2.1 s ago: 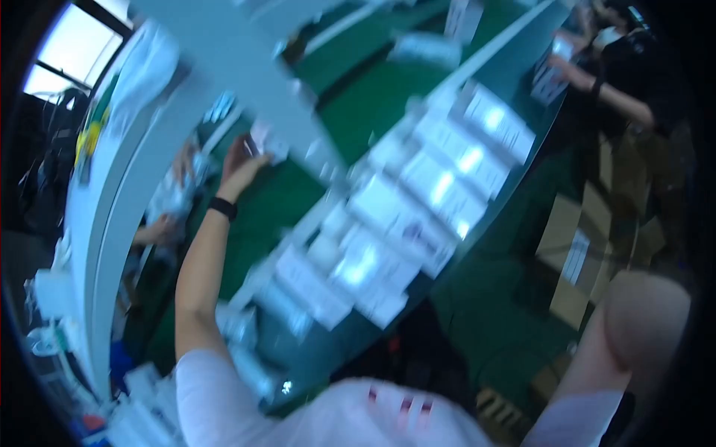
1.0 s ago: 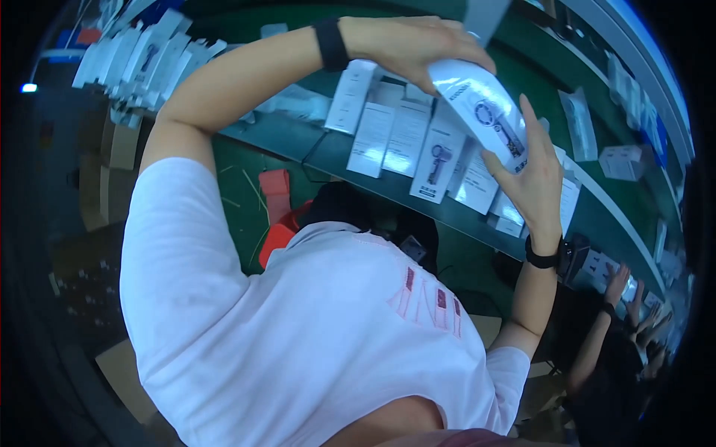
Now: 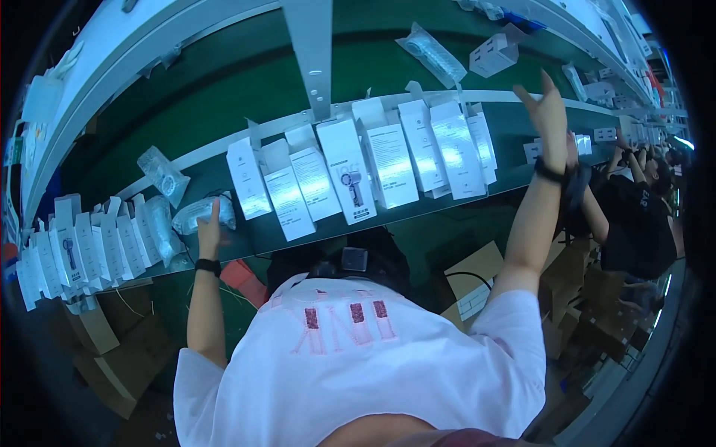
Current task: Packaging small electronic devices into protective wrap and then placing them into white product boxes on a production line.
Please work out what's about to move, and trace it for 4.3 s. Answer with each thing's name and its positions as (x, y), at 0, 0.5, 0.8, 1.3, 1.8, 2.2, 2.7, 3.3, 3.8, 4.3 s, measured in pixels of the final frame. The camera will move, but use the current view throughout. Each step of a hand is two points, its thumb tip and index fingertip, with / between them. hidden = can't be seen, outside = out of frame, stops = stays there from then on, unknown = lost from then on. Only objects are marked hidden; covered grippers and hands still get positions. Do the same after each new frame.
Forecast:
bubble-wrapped handheld fan: (432, 56) (412, 50) (422, 44) (317, 222) (238, 243) (217, 274) (213, 220) (113, 252) (69, 290) (70, 289)
bubble-wrapped handheld fan: (201, 213) (218, 208) (218, 219) (220, 198) (221, 191) (199, 213) (198, 175) stops
left hand: (217, 201)/(198, 217) (239, 226)/(210, 215) (196, 216)/(191, 219) (203, 170)/(202, 163) (229, 172)/(222, 187) (186, 211)/(190, 215) (191, 283)/(168, 262) (163, 260)/(155, 231) (134, 281)/(147, 257) (130, 272)/(154, 258)
right hand: (515, 89)/(542, 72) (426, 67)/(432, 56) (437, 39)/(437, 36) (512, 115)/(490, 95) (243, 206)/(253, 201) (221, 223)/(227, 220) (226, 188)/(227, 187) (121, 257)/(96, 219) (116, 277)/(98, 274) (117, 278)/(92, 274)

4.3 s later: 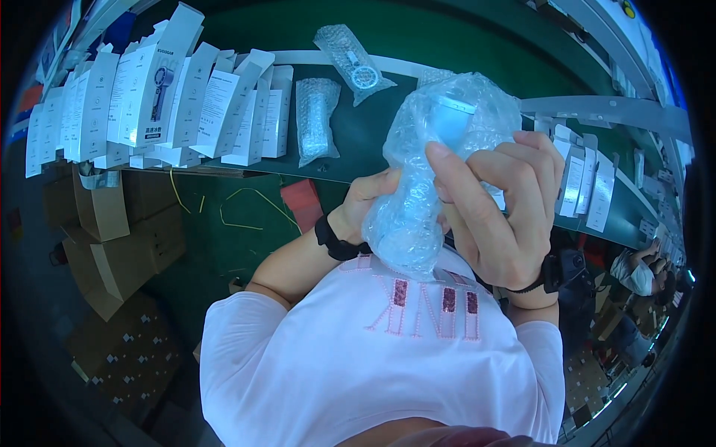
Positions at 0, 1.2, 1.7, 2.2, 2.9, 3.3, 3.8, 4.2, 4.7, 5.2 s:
white product box: (474, 133) (474, 133) (474, 133) (474, 133) (474, 133) (474, 133) (455, 135) (451, 140) (452, 190) (451, 173)
bubble-wrapped handheld fan: (436, 168) outside outside outside hidden hidden hidden hidden hidden hidden
bubble-wrapped handheld fan: (432, 77) (432, 77) (432, 77) (432, 77) (434, 94) (378, 107) (363, 109) stops
bubble-wrapped handheld fan: (354, 64) (351, 53) (394, 90) (424, 137) (517, 227) (533, 221) (530, 227) (533, 228) (511, 195) (569, 209)
left hand: (394, 170)/(446, 171) (374, 87)/(337, 58) (381, 165)/(369, 91) (355, 197)/(429, 150) (445, 140)/(452, 118) (407, 122)/(401, 103) (455, 121)/(440, 100) (436, 110)/(451, 130) (467, 210)/(447, 150) (430, 145)/(434, 130)
right hand: (454, 183)/(439, 157) outside (413, 123)/(411, 84) (452, 169)/(442, 159) (554, 191)/(549, 188) (563, 194)/(558, 188) (556, 187)/(549, 189) (560, 184)/(551, 180) (479, 197)/(478, 179) (615, 186)/(601, 169)

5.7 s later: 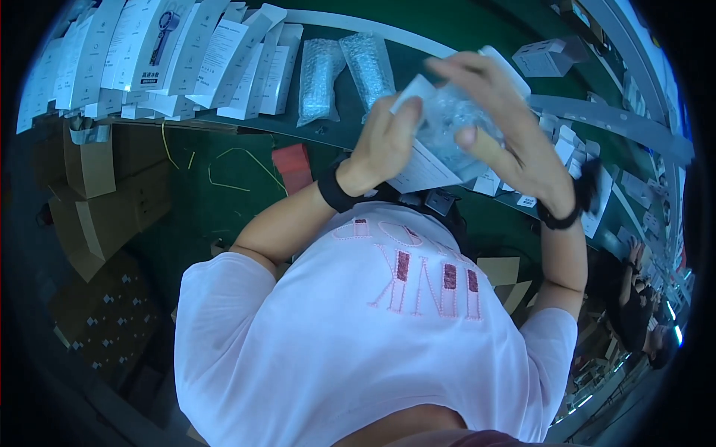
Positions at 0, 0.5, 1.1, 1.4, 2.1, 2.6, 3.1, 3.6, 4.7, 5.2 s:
white product box: (431, 156) (328, 106) (426, 173) (424, 202) (435, 183) (455, 182) (622, 254) (591, 194) hidden hidden
white product box: hidden hidden hidden hidden (508, 28) (508, 28) (493, 10) (467, 122) (469, 138) (469, 138)
bubble-wrapped handheld fan: (456, 129) (332, 91) (467, 140) hidden hidden hidden hidden hidden hidden hidden
bubble-wrapped handheld fan: hidden hidden hidden hidden hidden hidden hidden (579, 78) (557, 54) (602, 163)
bubble-wrapped handheld fan: hidden hidden hidden hidden (589, 87) (589, 87) (589, 87) (589, 87) (641, 147) (621, 231)
small bagged cable: (431, 103) (424, 103) (449, 110) hidden hidden hidden hidden hidden hidden hidden
left hand: (414, 105)/(437, 96) (283, 87)/(307, 79) (409, 83)/(452, 122) (447, 155)/(467, 138) (442, 179)/(456, 126) (461, 169)/(475, 114) (479, 26)/outside (460, 114)/(442, 106) (533, 52)/(528, 40) (556, 142)/(566, 88)
right hand: (457, 134)/(447, 79) (429, 102)/(430, 88) (466, 111)/(464, 97) (462, 203)/(448, 203) (475, 158)/(468, 122) (468, 182)/(484, 140) (630, 277)/(627, 275) (601, 207)/(596, 206) (614, 127)/(624, 120) (611, 223)/(622, 205)

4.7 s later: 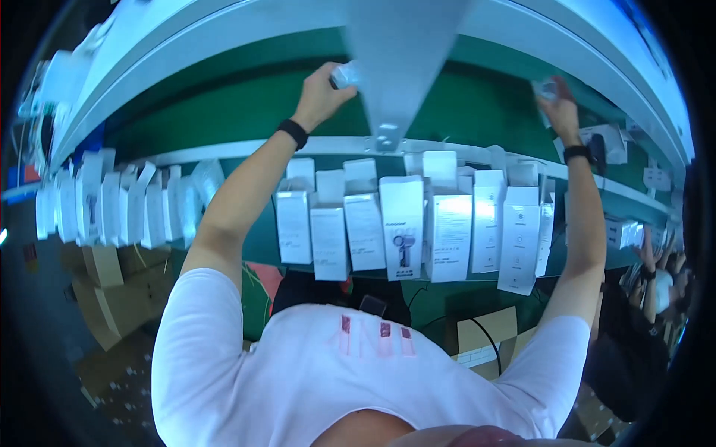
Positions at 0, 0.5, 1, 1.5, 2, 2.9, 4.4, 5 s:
white product box: (294, 221) (294, 221) (294, 221) (294, 221) hidden hidden (238, 198) (191, 293)
bubble-wrapped handheld fan: (347, 75) (160, 251) (133, 297) (187, 192) (194, 198) stops
bubble-wrapped handheld fan: (546, 94) (306, 357) (211, 282) (89, 265) (225, 219) (257, 238) (324, 269) (204, 222)
left hand: (347, 88)/(343, 78) (196, 248)/(159, 199) (136, 308)/(126, 259) (191, 185)/(177, 166) (190, 288)/(167, 217) (177, 299)/(204, 262) (252, 209)/(267, 210) (175, 235)/(199, 228)
right hand: (540, 98)/(550, 76) (320, 334)/(312, 301) (148, 304)/(115, 291) (198, 138)/(209, 100) (114, 252)/(98, 208) (119, 304)/(101, 220) (327, 211)/(324, 204) (131, 185)/(151, 158)

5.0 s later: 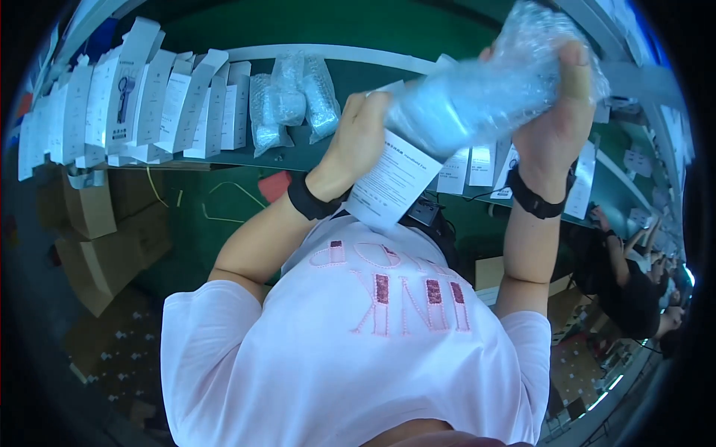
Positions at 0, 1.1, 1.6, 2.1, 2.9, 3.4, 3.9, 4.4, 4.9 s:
white product box: (392, 179) (343, 157) (369, 194) (366, 182) (419, 178) (642, 217) (597, 183) hidden hidden
white product box: hidden hidden hidden hidden hidden (532, 64) (494, 31) (446, 31) (398, 95)
white product box: hidden hidden hidden hidden hidden (560, 76) (560, 76) (579, 121) (596, 189)
bubble-wrapped handheld fan: (492, 95) (338, 110) hidden hidden hidden hidden hidden hidden hidden
left hand: (386, 98)/(412, 101) (291, 86)/(328, 90) (362, 142)/(370, 92) (363, 179)/(373, 128) (420, 171)/(437, 129) (500, 41)/(485, 6) (481, 32)/(477, 13) (413, 21)/outside (387, 124)/(381, 70)
right hand: (575, 53)/(538, 29) (449, 1)/(446, 3) (384, 186)/(381, 193) (391, 172)/(387, 107) (428, 193)/(437, 149) (641, 223)/(658, 229) (611, 180)/(625, 178) (570, 85)/(574, 83) (609, 221)/(616, 219)

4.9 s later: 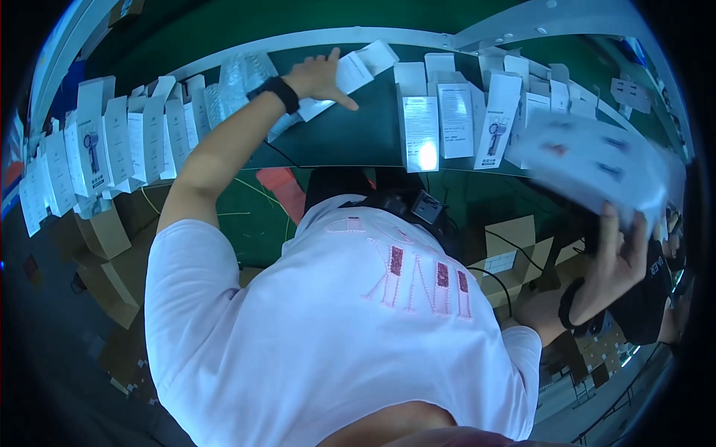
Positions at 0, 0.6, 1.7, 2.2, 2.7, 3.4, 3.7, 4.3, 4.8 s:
white product box: (347, 76) (289, 114) (269, 150) hidden hidden (326, 125) (332, 156) (289, 180) (239, 166)
white product box: (593, 162) (375, 135) stops
bubble-wrapped handheld fan: (262, 72) (262, 72) (278, 88) (235, 125) (239, 131) (431, 61) (372, 36) (309, 105) (255, 162)
left hand: (347, 107)/(332, 51) (306, 73)/(333, 90) (306, 119)/(265, 103) (229, 195)/(246, 131) (225, 203)/(255, 134) (330, 86)/(321, 99) (325, 102)/(327, 117) (275, 135)/(295, 138) (222, 178)/(236, 162)
right hand: (612, 205)/(622, 201) (451, 95)/(445, 56) (250, 118)/(246, 106) (204, 124)/(179, 112) (199, 181)/(161, 175) (474, 10)/(467, 4) outside (271, 87)/(280, 81) (290, 61)/(301, 42)

